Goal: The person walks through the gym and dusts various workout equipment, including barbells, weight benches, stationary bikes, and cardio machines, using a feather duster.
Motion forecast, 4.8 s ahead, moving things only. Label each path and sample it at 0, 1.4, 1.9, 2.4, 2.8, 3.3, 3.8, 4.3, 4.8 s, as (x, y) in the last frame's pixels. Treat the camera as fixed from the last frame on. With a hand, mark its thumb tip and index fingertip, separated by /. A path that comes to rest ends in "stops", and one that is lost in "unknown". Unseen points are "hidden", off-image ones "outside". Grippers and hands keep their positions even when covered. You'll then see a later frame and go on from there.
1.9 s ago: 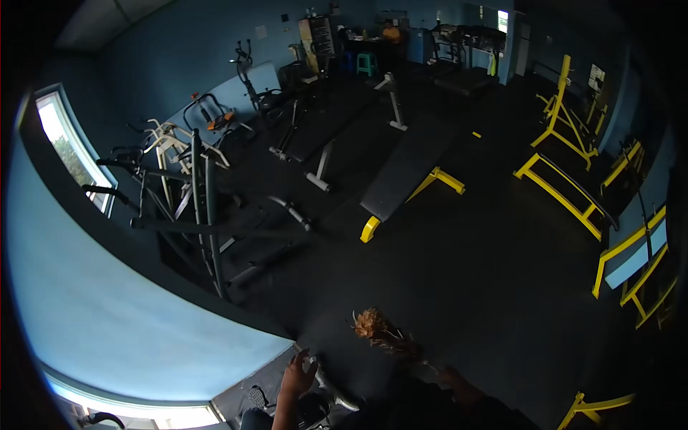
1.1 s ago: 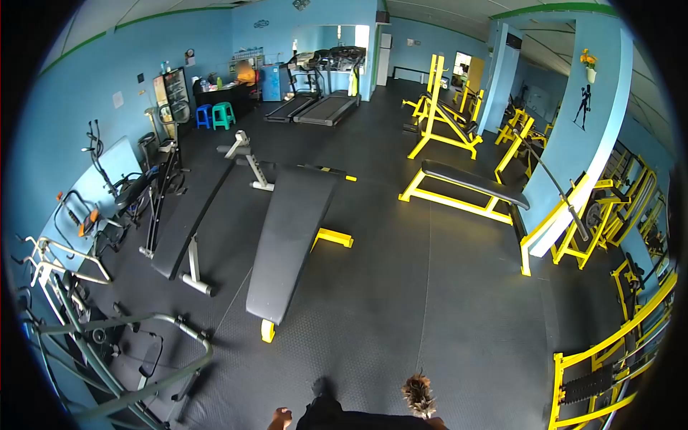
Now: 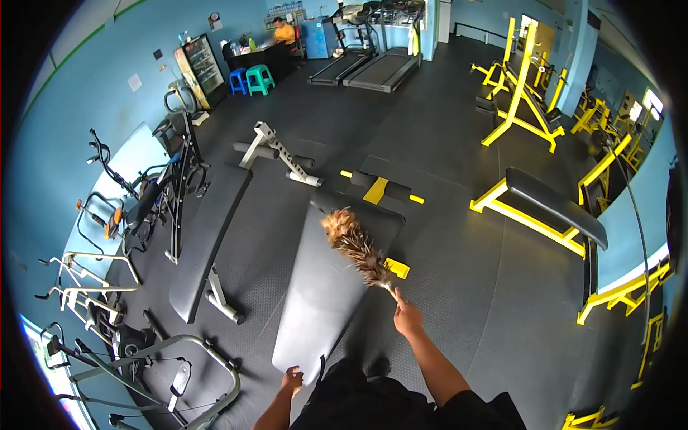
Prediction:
brown feather duster: (358, 249) (317, 256) (345, 287) (328, 334) (311, 358) (284, 376) (260, 401) (211, 380) (181, 338)
left hand: (302, 372)/(299, 367) (328, 252)/(327, 264) (319, 289)/(326, 293) (312, 370)/(318, 371) (307, 385)/(315, 384) (279, 425)/(286, 424) outside outside (224, 420)/(227, 419)
right hand: (399, 307)/(400, 290) (376, 245)/(363, 243) (411, 254)/(393, 259) (377, 298)/(362, 304) (348, 321)/(336, 325) (298, 343)/(293, 346) (272, 377)/(275, 378) (239, 381)/(245, 379) (213, 345)/(215, 343)

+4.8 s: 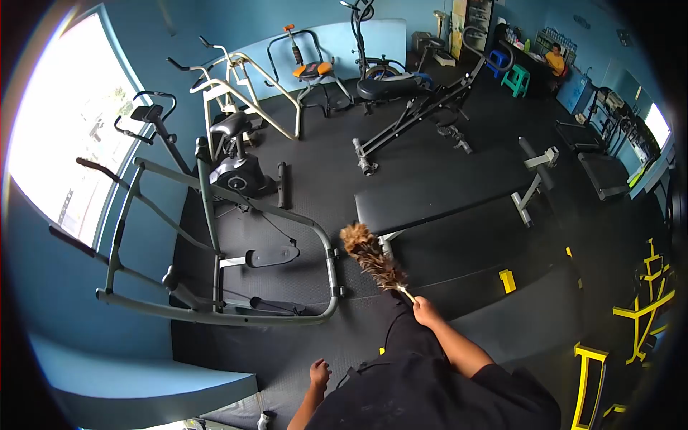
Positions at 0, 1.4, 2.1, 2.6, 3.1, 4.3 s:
brown feather duster: (375, 261) (522, 172) (521, 146) (472, 154) (389, 235) (280, 134)
left hand: (326, 363)/(324, 360) (442, 195)/(438, 190) (496, 191)/(479, 176) (444, 195)/(441, 199) (378, 232)/(376, 242) (293, 219)/(290, 223)
right hand: (414, 303)/(414, 301) (520, 209)/(520, 209) (532, 180)/(532, 180) (502, 186)/(499, 183) (426, 223)/(424, 225) (318, 145)/(316, 145)

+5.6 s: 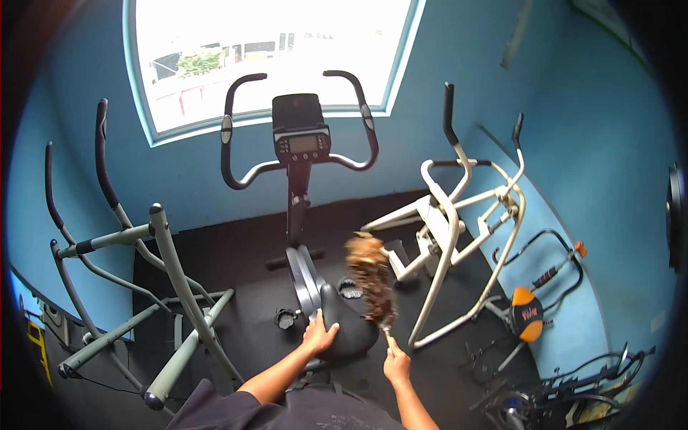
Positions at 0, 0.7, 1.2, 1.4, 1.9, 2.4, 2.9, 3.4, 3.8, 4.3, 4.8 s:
brown feather duster: (373, 282) (295, 138) (278, 106) (359, 95) (340, 279) (395, 318) (470, 233) (439, 338) (461, 267) (455, 151) (476, 175)
left hand: (338, 327)/(316, 311) (344, 306)/(318, 293) (342, 306)/(317, 293) (342, 306)/(317, 293) (343, 309)/(319, 293) (364, 333)/(359, 312) (433, 313)/(429, 287) (457, 295)/(456, 274) (461, 266)/(454, 244) (452, 177)/(448, 173) (469, 151)/(458, 146)
right hand: (389, 349)/(393, 339) (358, 192)/(352, 179) (334, 164)/(326, 149) (372, 165)/(372, 158) (376, 330)/(375, 321) (406, 368)/(408, 363) (464, 292)/(465, 287) (435, 360)/(432, 364) (472, 316)/(467, 313) (488, 211)/(484, 203) (488, 216)/(488, 214)

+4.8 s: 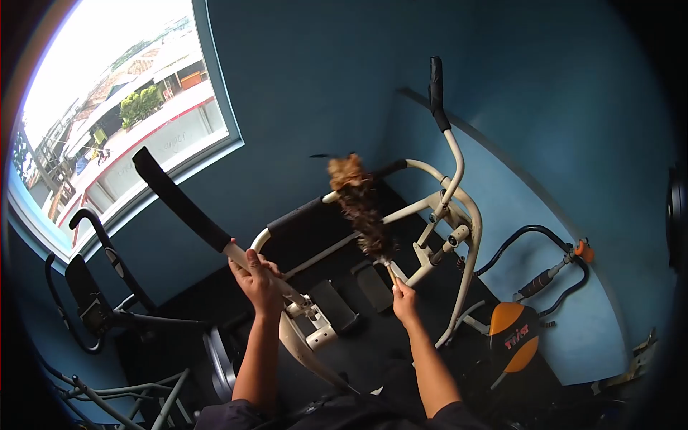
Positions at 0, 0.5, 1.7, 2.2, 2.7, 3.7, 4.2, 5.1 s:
brown feather duster: (362, 212) (445, 178) (467, 321) (490, 280) (557, 279) (575, 291) (550, 319) (576, 252)
left hand: (249, 253)/(238, 239) (369, 234)/(359, 207) (479, 255)/(492, 237) (486, 253)/(495, 231) (522, 272)/(528, 256) (587, 263)/(596, 252) (587, 259)/(596, 250) (559, 234)/(559, 226)
right hand: (393, 285)/(396, 277) (472, 243)/(472, 235) (448, 348)/(443, 350) (483, 335)/(481, 335) (533, 329)/(535, 330) (554, 324)/(551, 323) (536, 345)/(531, 345) (563, 295)/(562, 295)

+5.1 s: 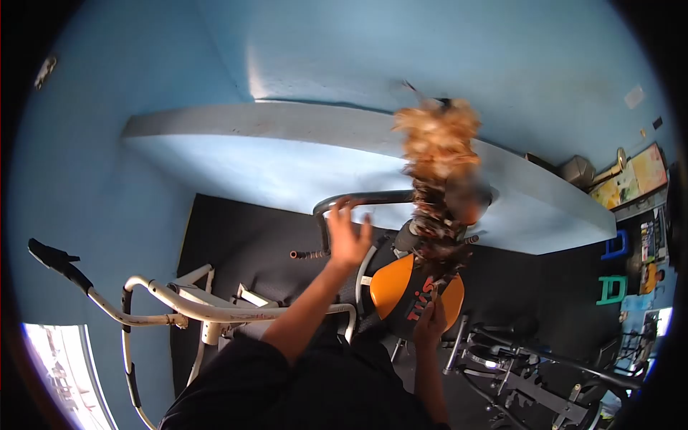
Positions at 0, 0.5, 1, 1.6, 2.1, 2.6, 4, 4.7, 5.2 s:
brown feather duster: (439, 199) (364, 206) (325, 264) (401, 308) (438, 305) (424, 368) outside hidden outside
left hand: (366, 217)/(359, 203) (271, 217)/(265, 213) (295, 221)/(282, 205) (375, 277)/(375, 249) (388, 318)/(385, 296) (392, 334)/(400, 317) (409, 398)/(425, 389) outside outside
right hand: (428, 306)/(430, 297) (369, 301)/(372, 292) (346, 303)/(348, 305) (410, 366)/(409, 367) (415, 353)/(412, 356) (404, 408)/(399, 412) outside unknown

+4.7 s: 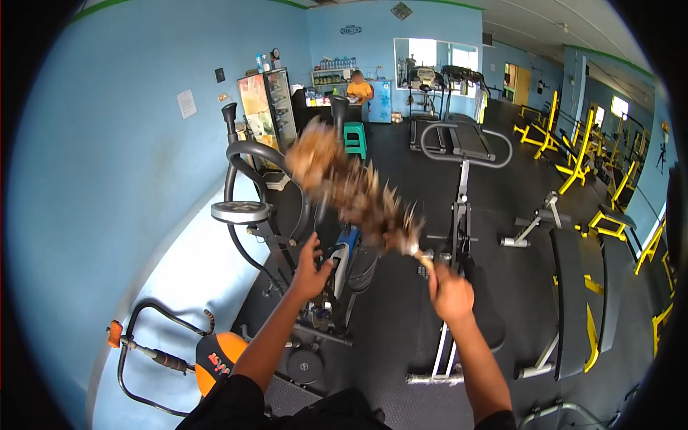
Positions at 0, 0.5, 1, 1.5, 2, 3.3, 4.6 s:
brown feather duster: (360, 199) (373, 178) (262, 166) (254, 200) (343, 248) (292, 260) (349, 239)
left hand: (331, 264)/(316, 237) (334, 200)/(321, 189) (326, 209)/(314, 196) (286, 195)/(274, 190) (287, 195)/(271, 195) (328, 202)/(313, 212) (341, 280)/(337, 292)
right hand: (431, 273)/(437, 269) (394, 254)/(390, 263) (343, 168)/(342, 171) (336, 209)/(335, 211) (360, 227)/(352, 224) (347, 270)/(352, 278) (376, 253)/(381, 261)

